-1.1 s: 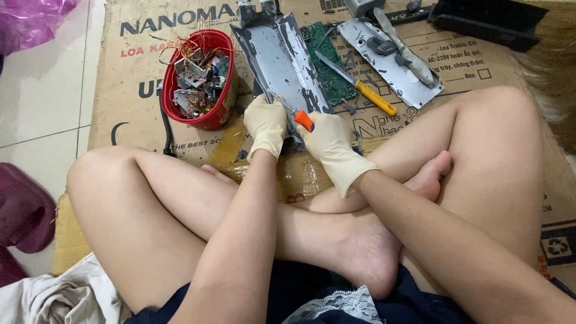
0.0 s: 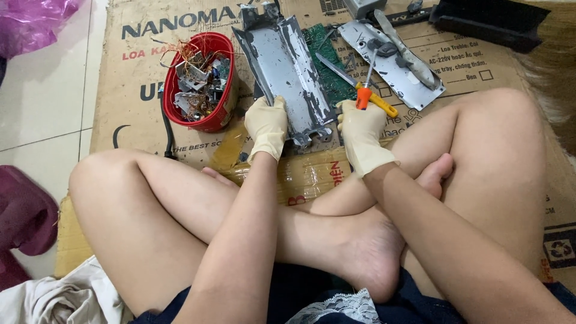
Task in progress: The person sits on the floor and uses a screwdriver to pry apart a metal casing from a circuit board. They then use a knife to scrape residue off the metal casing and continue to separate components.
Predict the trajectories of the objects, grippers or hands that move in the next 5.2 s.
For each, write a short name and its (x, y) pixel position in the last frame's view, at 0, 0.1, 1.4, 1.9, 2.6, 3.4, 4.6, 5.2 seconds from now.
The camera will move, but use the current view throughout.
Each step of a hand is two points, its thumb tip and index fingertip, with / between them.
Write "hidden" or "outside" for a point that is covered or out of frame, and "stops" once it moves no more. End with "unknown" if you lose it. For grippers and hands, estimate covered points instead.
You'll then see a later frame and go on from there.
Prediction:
gray metal casing: (281, 74) (282, 74) (253, 58) (268, 56) (271, 59) (274, 58) stops
orange-handled screwdriver: (364, 90) (367, 88) (325, 110) (333, 143) (332, 144) (334, 148) (333, 151) (331, 146)
left hand: (281, 98)/(277, 106) (281, 98)/(277, 106) (268, 93)/(267, 105) (276, 90)/(272, 106) (277, 90)/(274, 106) (279, 94)/(275, 106) stops
right hand: (349, 105)/(344, 106) (352, 101)/(349, 103) (321, 111)/(323, 130) (337, 145)/(339, 141) (333, 147)/(337, 141) (333, 151)/(336, 148) (336, 148)/(340, 145) (328, 148)/(331, 144)

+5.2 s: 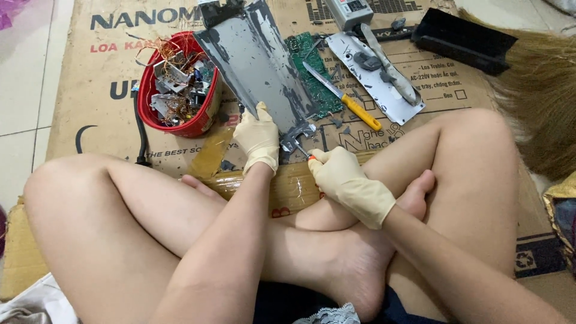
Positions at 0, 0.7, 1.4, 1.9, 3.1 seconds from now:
orange-handled screwdriver: (311, 157) (311, 163) (311, 161) (311, 163) (301, 150)

